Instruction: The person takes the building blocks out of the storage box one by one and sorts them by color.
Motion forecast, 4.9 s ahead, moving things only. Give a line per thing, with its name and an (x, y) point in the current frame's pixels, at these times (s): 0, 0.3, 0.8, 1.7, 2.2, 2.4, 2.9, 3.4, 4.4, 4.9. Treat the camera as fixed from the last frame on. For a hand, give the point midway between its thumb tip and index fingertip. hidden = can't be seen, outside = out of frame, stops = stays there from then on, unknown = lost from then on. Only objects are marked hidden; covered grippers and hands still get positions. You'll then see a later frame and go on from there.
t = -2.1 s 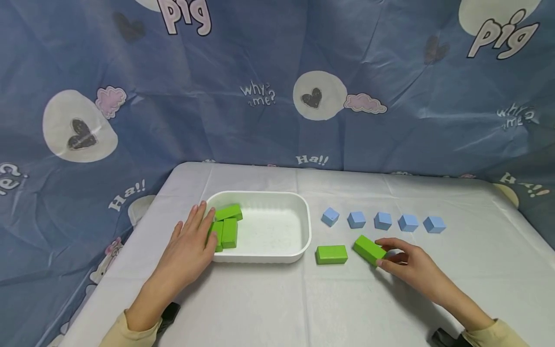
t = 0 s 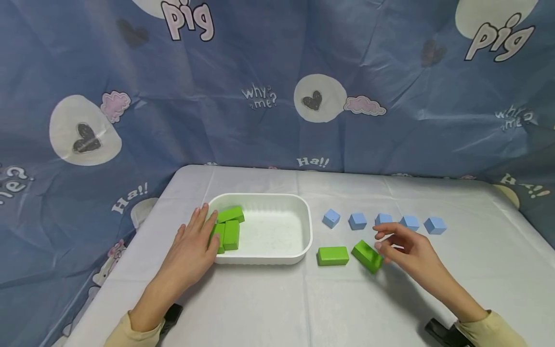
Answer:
green rectangular block: (231, 215) (231, 215) (231, 215) (231, 215) (231, 215) (231, 215) (230, 216) (230, 219) (231, 210) (234, 196)
right hand: (369, 237) (357, 229) (315, 217) (262, 199) (241, 192) (234, 195) (229, 211) (231, 219) (229, 205) (232, 192)

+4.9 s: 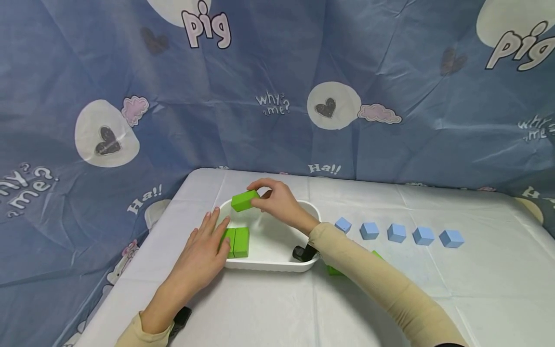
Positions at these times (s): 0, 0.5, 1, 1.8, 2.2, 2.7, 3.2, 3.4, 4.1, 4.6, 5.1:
green rectangular block: (245, 200) (246, 195) (248, 187) (277, 191) (297, 192) (322, 194) (351, 202) (366, 205) (400, 232) (415, 261) (414, 269)
right hand: (244, 196) (244, 189) (247, 181) (277, 186) (299, 190) (326, 193) (356, 200) (370, 204) (405, 228) (417, 254) (418, 264)

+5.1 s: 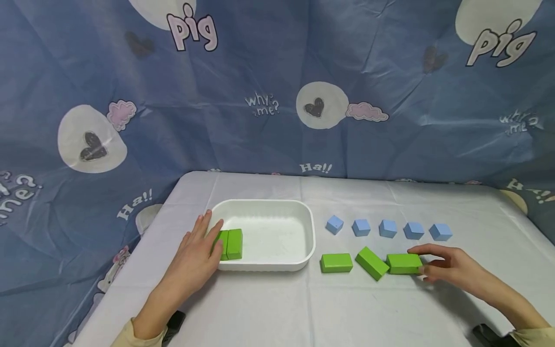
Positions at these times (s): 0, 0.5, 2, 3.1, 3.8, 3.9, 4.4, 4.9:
right hand: (409, 258) (407, 263) (382, 237) (331, 220) (297, 217) (292, 215) (266, 205) (244, 204)

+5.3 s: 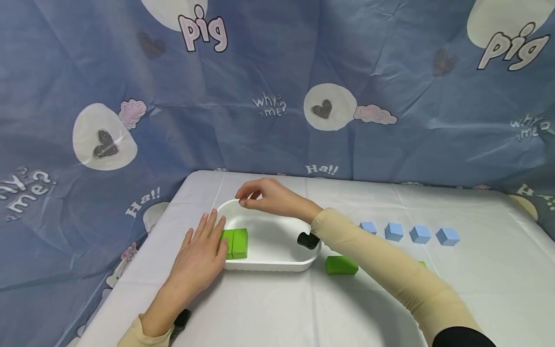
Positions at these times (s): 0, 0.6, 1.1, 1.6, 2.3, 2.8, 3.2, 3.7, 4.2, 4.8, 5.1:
green rectangular block: (240, 243) (240, 243) (240, 244) (241, 247) (241, 248) (241, 236) (238, 219) (239, 216) (257, 214) (287, 215) (306, 214)
right hand: (233, 203) (231, 223) (234, 230) (234, 239) (232, 243) (232, 226) (231, 210) (238, 207) (259, 209) (290, 211) (308, 210)

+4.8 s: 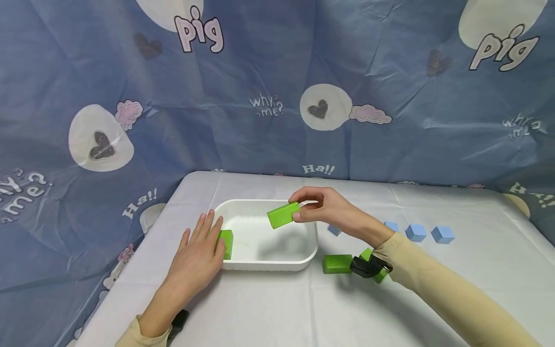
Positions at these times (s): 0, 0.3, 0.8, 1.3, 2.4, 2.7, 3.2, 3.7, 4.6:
green rectangular block: (284, 215) (302, 214) (336, 216) (372, 220) (427, 246) (436, 254) (442, 263) (440, 269) (436, 265)
right hand: (286, 211) (305, 209) (340, 213) (377, 220) (431, 250) (438, 257) (442, 264) (436, 268) (434, 262)

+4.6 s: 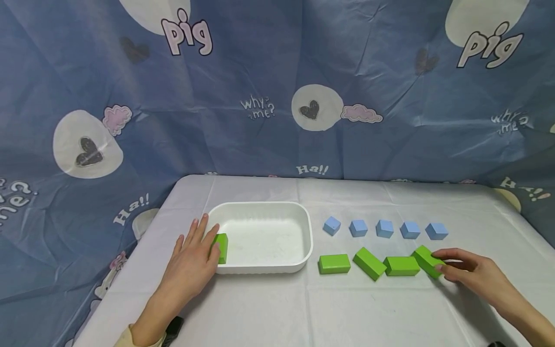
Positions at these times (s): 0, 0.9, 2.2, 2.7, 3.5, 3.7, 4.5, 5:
right hand: (428, 259) (419, 242) (354, 229) (324, 233) (274, 237) (266, 236) (235, 237) (227, 235)

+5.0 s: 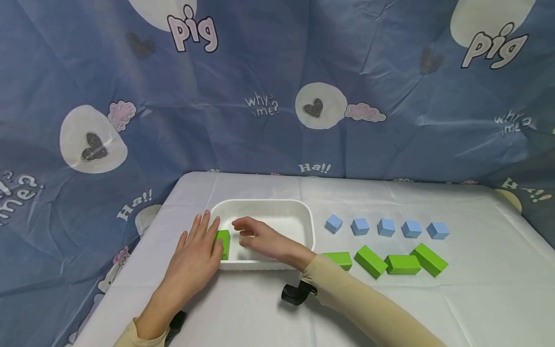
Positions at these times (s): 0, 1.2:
right hand: (230, 232) (234, 244)

